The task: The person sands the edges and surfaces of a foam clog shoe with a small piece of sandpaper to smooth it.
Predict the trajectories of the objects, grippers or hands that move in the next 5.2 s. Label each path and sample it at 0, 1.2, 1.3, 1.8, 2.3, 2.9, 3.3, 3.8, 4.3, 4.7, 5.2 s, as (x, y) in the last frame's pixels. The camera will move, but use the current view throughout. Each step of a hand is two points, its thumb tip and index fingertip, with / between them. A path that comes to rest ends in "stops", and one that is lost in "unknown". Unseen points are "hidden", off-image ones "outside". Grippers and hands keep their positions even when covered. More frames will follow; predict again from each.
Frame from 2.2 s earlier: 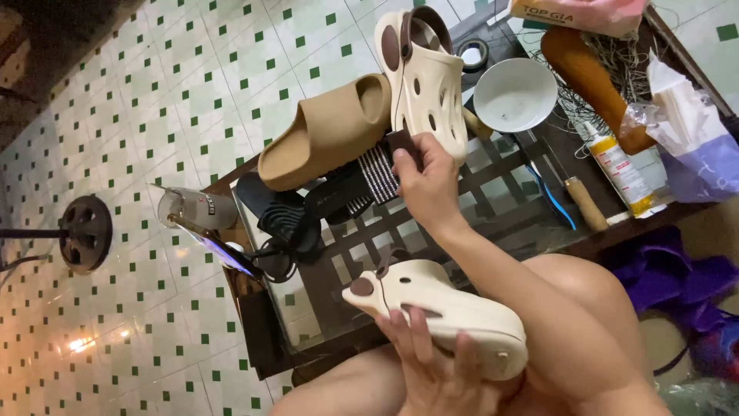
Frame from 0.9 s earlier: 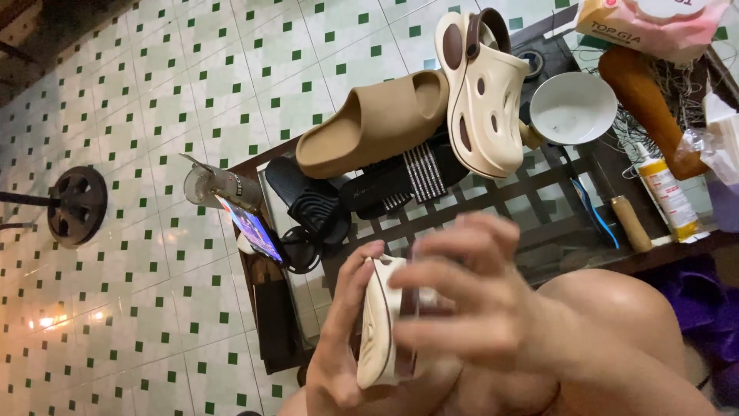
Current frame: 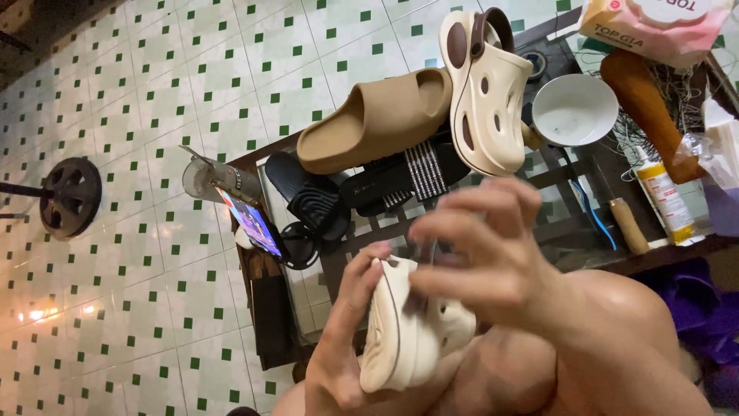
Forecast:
cream foam clog with brown accents: (410, 327) (406, 337) (397, 336) (382, 333) (404, 283) (400, 295) (396, 295) (395, 298) (389, 281) (398, 287) (398, 286)
small brown piece of sandpaper: (420, 280) (410, 276) (406, 267) (389, 277) (427, 289) (415, 299) (408, 289) (394, 274) (385, 306) (417, 259) (436, 234)
left hand: (431, 378)/(380, 264) (379, 406)/(390, 292) outside/(378, 296) (377, 371)/(323, 325) (393, 342)/(351, 303) (411, 335)/(366, 302) (406, 344)/(363, 303) (393, 343)/(352, 297) (396, 334)/(346, 293) (392, 340)/(346, 295) (387, 335)/(340, 290)
right hand: (404, 252)/(419, 274) (405, 269)/(413, 272) (418, 256)/(412, 257) (406, 260)/(397, 264) (445, 276)/(434, 270) (413, 269)/(412, 279) (415, 276)/(407, 273) (407, 260)/(397, 255) (387, 284)/(384, 281) (439, 236)/(423, 249) (456, 222)/(442, 225)

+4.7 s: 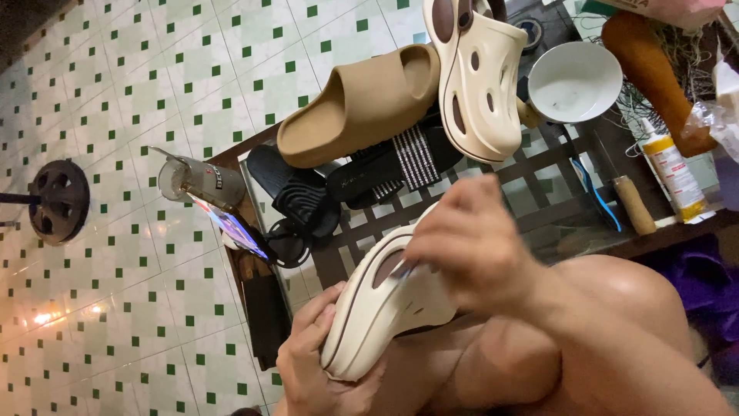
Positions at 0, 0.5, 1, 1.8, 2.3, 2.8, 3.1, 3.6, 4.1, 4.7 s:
cream foam clog with brown accents: (387, 295) (387, 293) (382, 290) (384, 289) (383, 284) (381, 284) (387, 288) (391, 291) (381, 311) (404, 300)
small brown piece of sandpaper: (403, 268) (424, 236) (411, 255) (410, 242) (410, 232) (397, 268) (405, 241) (403, 232) (394, 396) (438, 311)
left hand: (384, 349)/(332, 309) (379, 344)/(325, 303) (383, 338)/(316, 302) (389, 334)/(314, 306) (385, 329)/(309, 299) (390, 328)/(315, 302) (392, 332)/(316, 304) (394, 330)/(324, 301) (387, 358)/(350, 320) (436, 315)/(377, 310)
right hand: (426, 242)/(408, 258) (445, 222)/(430, 227) (432, 228)/(418, 239) (422, 225)/(412, 224) (430, 211)/(419, 217) (406, 227)/(399, 249) (410, 220)/(407, 223) (416, 204)/(411, 213) (379, 373)/(386, 364) (434, 284)/(438, 289)

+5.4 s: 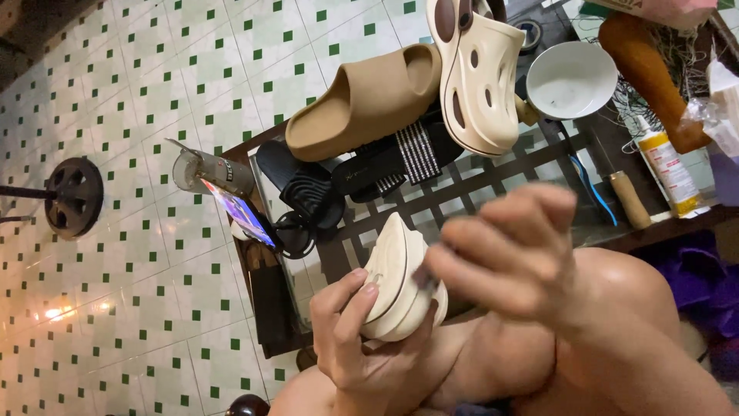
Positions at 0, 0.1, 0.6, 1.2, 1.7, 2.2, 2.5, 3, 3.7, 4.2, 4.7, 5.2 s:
cream foam clog with brown accents: (402, 277) (400, 279) (398, 277) (398, 269) (371, 287) (370, 302) (374, 298) (370, 301) (366, 311) (367, 303) (387, 294) (393, 272)
small brown piece of sandpaper: (425, 275) (427, 272) (422, 297) (412, 303) (378, 288) (368, 279) (413, 245) (403, 238) (365, 283) (369, 307) (400, 272) (415, 254)
left hand: (430, 297)/(373, 288) (427, 299)/(368, 289) (431, 290)/(374, 288) (395, 316)/(353, 303) (377, 353)/(323, 283) (385, 369)/(328, 297) (362, 364)/(308, 306) (349, 369)/(303, 313) (362, 370)/(315, 312) (364, 376)/(320, 313) (375, 360)/(338, 301) (384, 331)/(350, 280)
right hand: (405, 254)/(430, 247) (402, 254)/(440, 243) (405, 269)/(423, 271) (399, 287)/(408, 275) (388, 261)/(382, 265) (382, 258)/(373, 262) (419, 232)/(418, 230) (421, 224)/(417, 224) (379, 273)/(375, 269) (370, 286)/(374, 286) (403, 250)/(406, 252) (418, 233)/(417, 233)

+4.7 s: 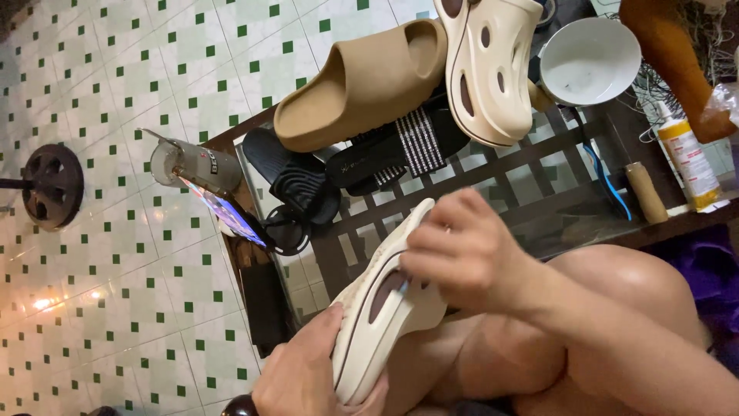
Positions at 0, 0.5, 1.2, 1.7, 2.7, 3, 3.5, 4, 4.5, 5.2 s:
cream foam clog with brown accents: (387, 298) (394, 278) (392, 271) (390, 285) (388, 270) (397, 290) (376, 291) (395, 311) (406, 356) (410, 363)
small brown piece of sandpaper: (403, 281) (419, 261) (368, 329) (387, 271) (372, 319) (407, 227) (398, 320) (438, 236) (403, 358) (420, 321)
left hand: (376, 368)/(334, 308) (386, 341)/(347, 289) (398, 329)/(350, 290) (395, 340)/(355, 292) (425, 334)/(368, 285) (395, 346)/(357, 297) (416, 351)/(366, 300) (395, 369)/(360, 316) (397, 397)/(366, 356) (403, 400)/(369, 366)
right hand: (406, 256)/(409, 259) (422, 237)/(421, 237) (370, 295)/(365, 301) (384, 240)/(383, 243) (373, 287)/(367, 293) (412, 212)/(409, 222) (392, 304)/(393, 303) (442, 212)/(434, 210) (416, 336)/(410, 344) (438, 297)/(423, 310)

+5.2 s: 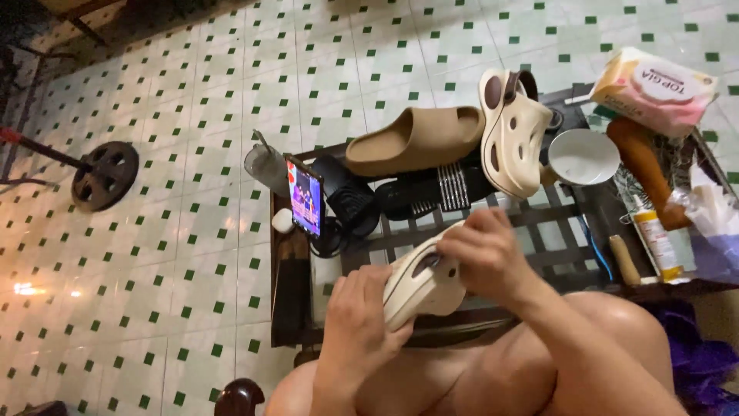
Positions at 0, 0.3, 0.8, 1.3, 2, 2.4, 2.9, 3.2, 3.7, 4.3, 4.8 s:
cream foam clog with brown accents: (423, 281) (412, 268) (408, 263) (413, 263) (416, 254) (415, 249) (419, 246) (414, 246) (422, 246) (414, 247) (422, 242)
small brown piece of sandpaper: (433, 259) (409, 261) (409, 267) (426, 251) (420, 261) (427, 259) (422, 266) (426, 256) (421, 263) (439, 229) (430, 261)
left hand: (409, 318)/(393, 271) (401, 307)/(385, 257) (399, 303)/(381, 256) (397, 301)/(378, 252) (407, 290)/(387, 247) (404, 294)/(381, 244) (392, 300)/(379, 246) (405, 293)/(379, 245) (405, 302)/(375, 250) (412, 295)/(375, 246) (414, 284)/(376, 248)
right hand: (450, 243)/(438, 247) (427, 247)/(416, 251) (422, 250)/(417, 253) (435, 225)/(433, 241) (432, 243)/(427, 248) (442, 244)/(433, 241) (413, 268)/(410, 265) (437, 240)/(431, 236) (411, 275)/(407, 270) (429, 221)/(433, 220) (413, 276)/(411, 272)

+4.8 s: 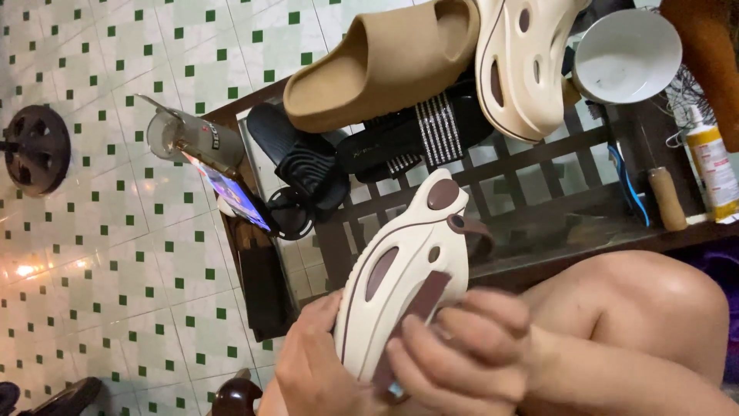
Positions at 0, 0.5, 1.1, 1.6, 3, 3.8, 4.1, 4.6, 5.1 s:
cream foam clog with brown accents: (402, 272) (393, 273) (413, 272) (396, 278) (380, 275) (396, 268) (432, 271) (423, 259) (426, 253)
small brown piece of sandpaper: (413, 320) (424, 261) (424, 317) (420, 263) (433, 263) (495, 191) (479, 182) (468, 195) (447, 236)
left hand: (398, 335)/(338, 296) (401, 347)/(337, 297) (415, 346)/(354, 297) (406, 349)/(344, 297) (389, 350)/(324, 295) (363, 340)/(302, 292) (401, 326)/(371, 272) (405, 323)/(356, 274) (416, 320)/(378, 279)
right hand: (391, 352)/(387, 344) (405, 265)/(404, 263) (403, 344)/(400, 334) (409, 248)/(417, 245) (421, 259)/(424, 254) (513, 176)/(504, 177) (515, 173)/(494, 169) (487, 184)/(479, 181) (436, 233)/(441, 224)

